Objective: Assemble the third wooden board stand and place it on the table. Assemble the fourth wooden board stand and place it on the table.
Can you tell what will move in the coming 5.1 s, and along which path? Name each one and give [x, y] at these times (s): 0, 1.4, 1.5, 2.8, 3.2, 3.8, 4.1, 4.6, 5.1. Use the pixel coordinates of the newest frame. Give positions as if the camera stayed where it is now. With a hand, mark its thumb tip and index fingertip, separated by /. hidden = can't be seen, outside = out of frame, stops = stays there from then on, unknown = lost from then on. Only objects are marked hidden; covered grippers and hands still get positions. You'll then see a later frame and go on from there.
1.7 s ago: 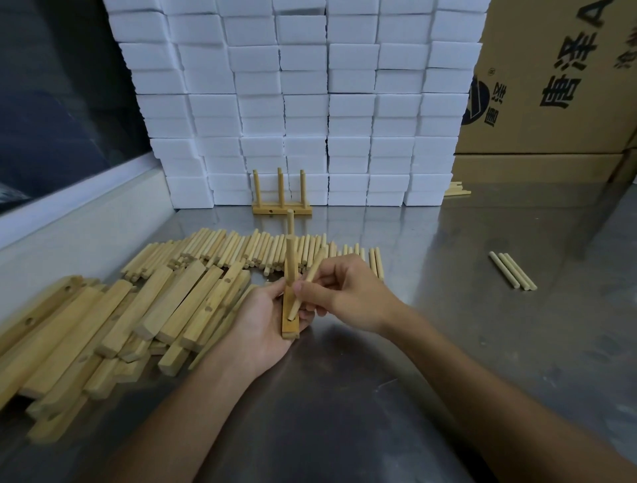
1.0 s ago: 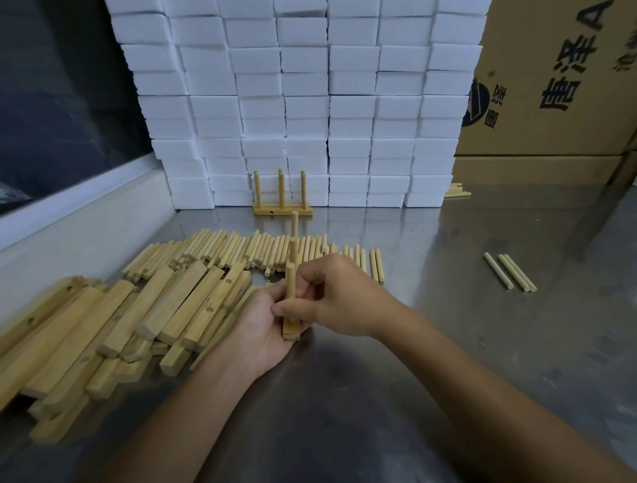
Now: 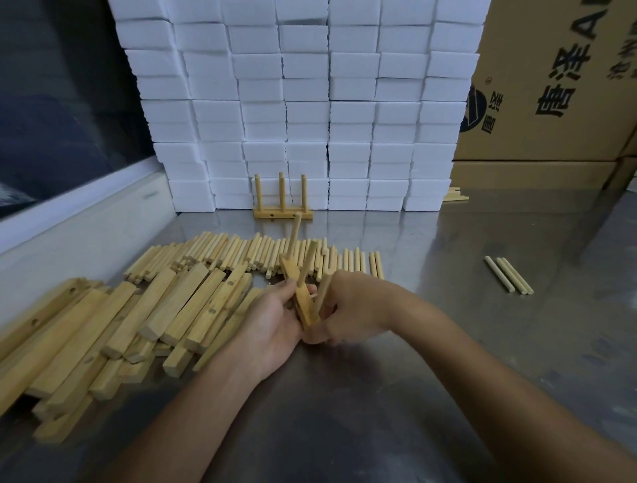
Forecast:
wooden stand base with pegs: [301, 295] [313, 243] [307, 232] [285, 218] stops
wooden dowel: [321, 294] [353, 215] [344, 205] [307, 197] stops
wooden bar with holes: [227, 330] [227, 330] [227, 330] [227, 330] [227, 330] [247, 326] [264, 318] [290, 282] [290, 294]
left hand: [295, 279]/[316, 283] [305, 277]/[314, 273] [304, 277]/[314, 273] [310, 275]/[318, 270] [318, 288]/[327, 282] [278, 288]/[269, 290] [289, 296]/[287, 282] [301, 278]/[293, 250] [296, 270]/[289, 260]
right hand: [304, 334]/[323, 336] [347, 245]/[349, 237] [339, 233]/[340, 226] [332, 208]/[331, 210] [386, 262]/[381, 264] [378, 270]/[374, 272] [378, 270]/[374, 271] [379, 269]/[375, 267] [375, 269]/[374, 261]

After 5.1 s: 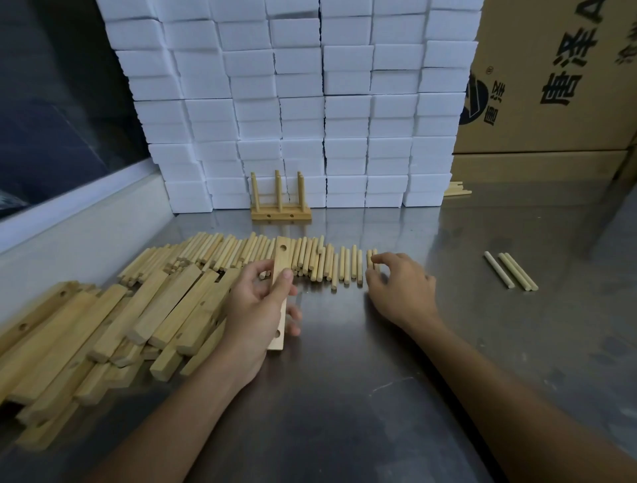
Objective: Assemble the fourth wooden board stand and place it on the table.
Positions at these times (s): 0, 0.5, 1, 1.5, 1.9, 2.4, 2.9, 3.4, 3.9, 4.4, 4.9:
wooden bar with holes: [280, 294] [277, 293] [286, 291] [295, 293] [296, 294] [304, 284] [303, 284] [304, 285] [278, 283] [275, 290] [276, 292]
wooden dowel: [376, 263] [379, 272] [378, 255] [357, 261] [340, 263] [343, 268] [342, 274] [341, 276] [322, 254] [303, 238] [308, 242]
wooden dowel: [369, 264] [369, 264] [369, 264] [369, 264] [369, 264] [369, 264] [369, 264] [369, 264] [369, 264] [369, 264] [377, 277]
left hand: [288, 269]/[281, 259] [284, 277]/[288, 270] [293, 277]/[293, 264] [308, 285]/[305, 263] [307, 284]/[310, 262] [309, 293]/[305, 258] [298, 300]/[304, 263] [299, 300]/[305, 264] [286, 283]/[283, 273] [279, 276]/[280, 272] [280, 280]/[281, 271]
right hand: [371, 266]/[371, 259] [386, 275]/[381, 279] [373, 254]/[376, 257] [343, 260]/[354, 263] [338, 265]/[336, 259] [341, 270]/[344, 269] [337, 269]/[335, 294] [335, 268]/[333, 295] [366, 249]/[366, 280] [364, 277]/[367, 276] [388, 281]/[392, 282]

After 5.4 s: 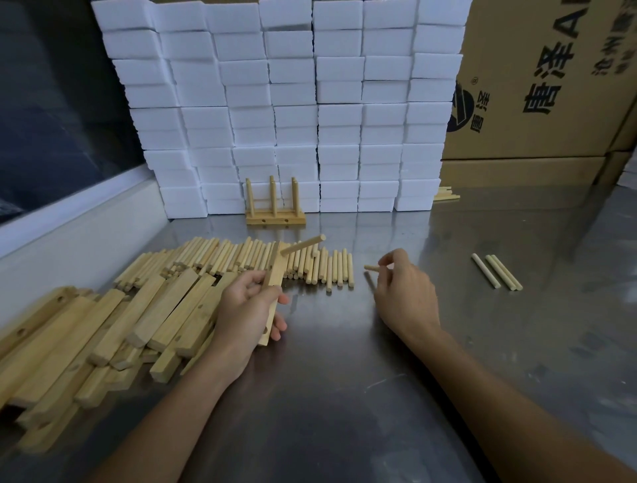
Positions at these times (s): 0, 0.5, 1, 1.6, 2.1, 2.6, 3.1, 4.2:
wooden bar with holes: [272, 294] [271, 293] [268, 283] [288, 285] [291, 285] [291, 280] stops
wooden dowel: [303, 245] [301, 243] [287, 229] [317, 236] [325, 243] [337, 258] [343, 264] [339, 266]
wooden dowel: [381, 270] [368, 260] [372, 250] [369, 266] [320, 291] [316, 295] stops
left hand: [277, 286]/[277, 275] [276, 284]/[276, 274] [270, 272]/[272, 263] [292, 287]/[296, 272] [293, 290]/[300, 273] [293, 291]/[300, 270] [295, 291]/[311, 265] [293, 292]/[300, 269]
right hand: [383, 267]/[381, 266] [388, 247]/[379, 256] [373, 266]/[375, 252] [351, 251]/[365, 281] [313, 289]/[311, 289] [312, 295]/[314, 296] [314, 293]/[329, 307] [310, 284]/[305, 308]

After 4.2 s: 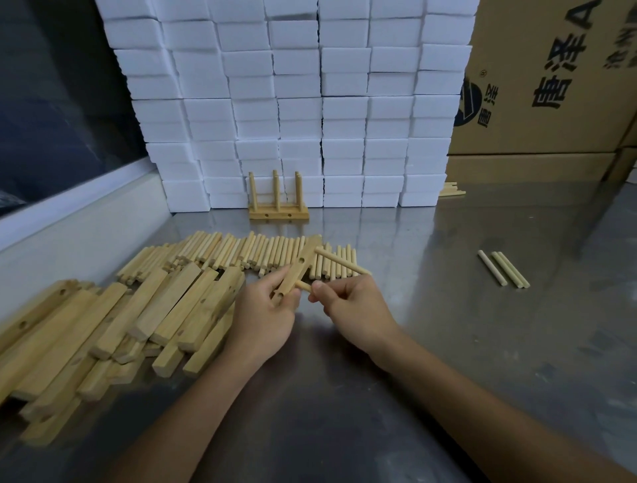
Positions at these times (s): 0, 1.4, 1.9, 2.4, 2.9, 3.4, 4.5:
wooden bar with holes: [296, 275] [269, 287] [261, 282] [260, 286] [257, 285] [261, 287] [268, 287]
wooden dowel: [343, 262] [278, 221] [276, 221] [274, 226] [278, 230] [291, 236] [302, 240]
wooden dowel: [317, 290] [276, 250] [283, 254] [283, 258] [283, 258] [298, 268] [307, 277]
wooden dowel: [354, 264] [371, 281] [357, 263] [355, 277] [293, 318] [291, 319] [301, 323]
left hand: [297, 287]/[304, 264] [265, 270]/[282, 271] [261, 265]/[277, 272] [258, 265]/[270, 282] [256, 259]/[270, 275] [261, 259]/[282, 276] [269, 259]/[281, 274]
right hand: [314, 279]/[309, 304] [382, 286]/[381, 279] [366, 269]/[355, 269] [339, 265]/[349, 287] [283, 319]/[276, 310] [284, 315]/[276, 306] [289, 316]/[290, 332]

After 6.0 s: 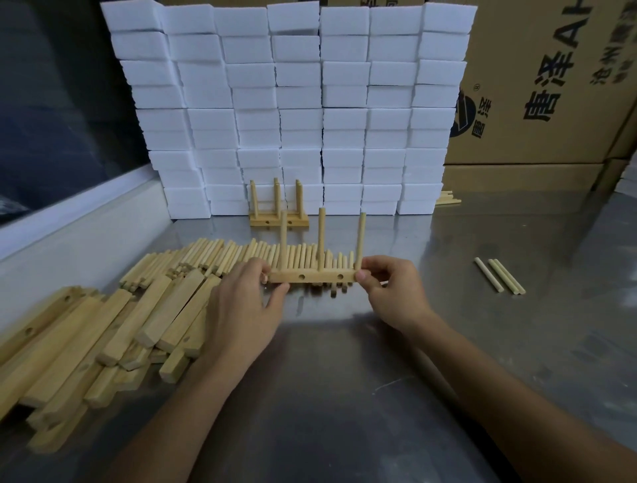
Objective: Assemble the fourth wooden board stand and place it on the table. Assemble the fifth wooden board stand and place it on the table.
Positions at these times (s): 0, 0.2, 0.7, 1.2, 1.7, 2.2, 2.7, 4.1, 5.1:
wooden bar with holes: [315, 276] [312, 252] [284, 227] [275, 226] stops
wooden dowel: [283, 240] [283, 217] [262, 207] [254, 204] stops
wooden dowel: [321, 239] [318, 217] [284, 203] [278, 203] stops
wooden dowel: [360, 242] [353, 222] [309, 202] [302, 203] stops
wooden bar with holes: [208, 347] [208, 347] [208, 347] [208, 347] [208, 347] [208, 347] [290, 291] [270, 287] [280, 285]
wooden dowel: [351, 266] [351, 266] [351, 266] [351, 266] [351, 266] [351, 266] [351, 266] [351, 266] [375, 258]
left hand: [286, 280]/[273, 271] [267, 293]/[260, 280] [262, 291]/[258, 287] [263, 287]/[257, 285] [263, 291]/[261, 288] [258, 292]/[268, 275] [298, 281]/[297, 266] [259, 264]/[284, 269] [280, 269]/[293, 263]
right hand: [358, 270]/[356, 266] [352, 249]/[347, 250] [310, 221]/[310, 222] [302, 222]/[307, 223] [324, 215]/[321, 220] [373, 261]/[367, 265] [365, 263]/[359, 267] [353, 272]/[353, 263] [380, 273]/[377, 261]

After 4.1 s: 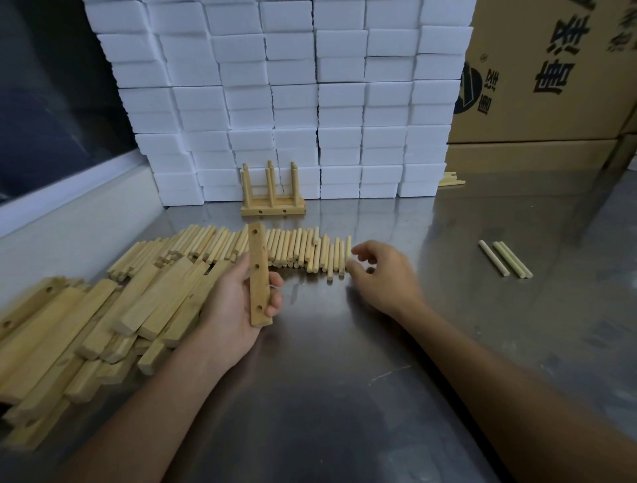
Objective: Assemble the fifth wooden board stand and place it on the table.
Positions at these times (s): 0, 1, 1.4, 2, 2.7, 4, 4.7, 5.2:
wooden bar with holes: [259, 275] [269, 272] [280, 276] [294, 279] [301, 270] [295, 295] [255, 275] [264, 278]
wooden dowel: [348, 253] [374, 243] [367, 249] [341, 249] [342, 254] [341, 253] [254, 213] [271, 216]
wooden dowel: [342, 258] [342, 258] [342, 258] [342, 258] [342, 258] [342, 258] [342, 258] [351, 271]
left hand: [249, 251]/[277, 255] [272, 255]/[285, 249] [286, 264]/[295, 257] [301, 271]/[307, 246] [310, 276]/[305, 241] [302, 279]/[315, 277] [260, 258]/[276, 258] [269, 267]/[285, 262]
right hand: [349, 258]/[351, 248] [378, 258]/[375, 246] [348, 235]/[366, 260] [336, 250]/[340, 249] [336, 250]/[342, 266] [327, 262]/[326, 249] [331, 264]/[337, 280] [353, 269]/[360, 266]

